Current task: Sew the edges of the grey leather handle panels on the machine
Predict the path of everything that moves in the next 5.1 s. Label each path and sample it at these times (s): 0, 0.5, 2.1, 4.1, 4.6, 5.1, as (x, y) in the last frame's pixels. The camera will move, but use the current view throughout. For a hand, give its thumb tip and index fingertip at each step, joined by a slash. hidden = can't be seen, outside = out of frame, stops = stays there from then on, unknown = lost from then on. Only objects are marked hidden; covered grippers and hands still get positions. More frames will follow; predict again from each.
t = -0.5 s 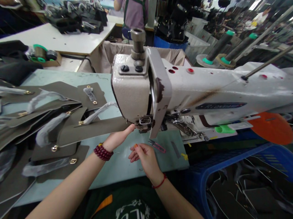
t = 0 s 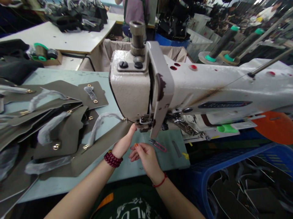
grey leather panel with wrapped handle: (101, 147) (114, 155) (137, 157) (120, 165) (135, 165) (134, 161)
left hand: (134, 125)/(137, 125) (136, 133)/(142, 134) (132, 122)/(135, 121) (113, 138)/(115, 133) (129, 144)/(118, 129) (121, 137)/(124, 129)
right hand: (136, 143)/(131, 151) (145, 138)/(142, 144) (140, 139)/(147, 148) unknown

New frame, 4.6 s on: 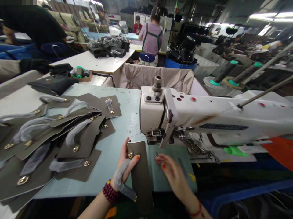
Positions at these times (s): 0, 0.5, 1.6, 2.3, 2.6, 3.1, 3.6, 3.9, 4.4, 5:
grey leather panel with wrapped handle: (141, 176) (141, 172) (145, 169) (144, 169) (146, 170) (145, 170) (145, 170) stops
left hand: (138, 154)/(129, 139) (131, 146)/(134, 139) (141, 144)/(142, 144) (142, 143)/(143, 143) (142, 144)/(145, 144) (144, 143)/(145, 144) (145, 144)/(146, 144) (146, 143)/(148, 145) (146, 144)/(148, 145) (149, 145)/(149, 148)

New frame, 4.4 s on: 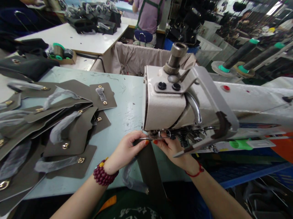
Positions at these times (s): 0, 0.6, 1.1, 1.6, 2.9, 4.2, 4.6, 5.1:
grey leather panel with wrapped handle: (149, 172) (151, 172) (151, 171) (151, 171) (132, 162) (133, 159) stops
right hand: (155, 140)/(151, 138) (162, 141)/(158, 140) (164, 140)/(162, 142) (166, 140)/(164, 140) (156, 144)/(156, 143) (154, 143)/(154, 144) (152, 143)/(152, 142) (152, 142)/(151, 141)

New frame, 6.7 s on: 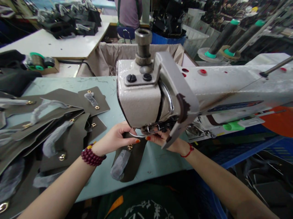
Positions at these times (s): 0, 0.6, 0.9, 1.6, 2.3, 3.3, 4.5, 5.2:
grey leather panel with wrapped handle: (130, 157) (131, 157) (131, 157) (131, 157) (132, 157) (131, 157) (127, 168) (139, 172)
left hand: (138, 140)/(136, 138) (139, 141)/(137, 138) (139, 141)/(138, 138) (139, 141)/(137, 138) (140, 140)/(137, 138) (139, 140)/(138, 137) (128, 134)/(135, 131) (123, 143)/(125, 141)
right hand: (147, 138)/(145, 137) (147, 138)/(145, 136) (147, 137)/(145, 137) (147, 138)/(146, 137) (147, 137)/(145, 135) (147, 135)/(145, 135) (132, 157)/(131, 157) (144, 157)/(140, 158)

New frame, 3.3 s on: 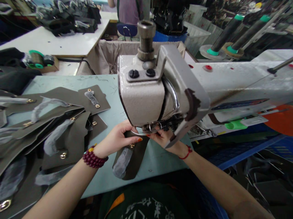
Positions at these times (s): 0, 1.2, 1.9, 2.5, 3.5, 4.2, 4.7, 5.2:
grey leather panel with wrapped handle: (132, 156) (128, 166) (140, 170) (135, 166) (124, 113) stops
grey leather panel with wrapped handle: (65, 141) (65, 141) (65, 141) (65, 141) (61, 140) outside (168, 208) (168, 196)
left hand: (140, 139)/(139, 136) (129, 133)/(136, 130) (123, 142)/(126, 139) (113, 167)/(113, 164) (57, 145)/(49, 140) unknown
right hand: (147, 134)/(146, 134) (133, 156)/(132, 156) (144, 156)/(141, 157) (138, 148)/(137, 151) (169, 154)/(169, 149) outside (223, 211)/(203, 185) (198, 178)/(188, 166)

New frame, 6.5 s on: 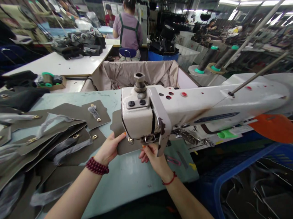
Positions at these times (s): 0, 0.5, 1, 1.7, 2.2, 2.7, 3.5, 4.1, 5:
grey leather panel with wrapped handle: (125, 124) (125, 124) (125, 124) (125, 124) (125, 124) (125, 124) (125, 124) (130, 121) (98, 125)
grey leather panel with wrapped handle: (124, 134) (128, 134) (126, 134) (124, 132) (122, 138) (120, 148) (126, 160) stops
pink thread snips: (173, 161) (173, 161) (173, 161) (173, 161) (173, 161) (173, 161) (169, 156) (150, 157) (135, 141)
left hand: (128, 135)/(127, 129) (129, 142)/(132, 142) (132, 146)/(131, 150) (130, 143)/(129, 146) (131, 145)/(129, 149) (137, 155)/(138, 159) (124, 144)/(128, 142) (124, 115)/(128, 118) (110, 125)/(112, 134)
right hand: (144, 144)/(142, 153) (142, 146)/(139, 152) (142, 145)/(138, 152) (141, 142)/(135, 150) (141, 141)/(135, 152) (143, 142)/(142, 156) (172, 158)/(171, 155) (150, 160)/(149, 157) (135, 146)/(137, 148)

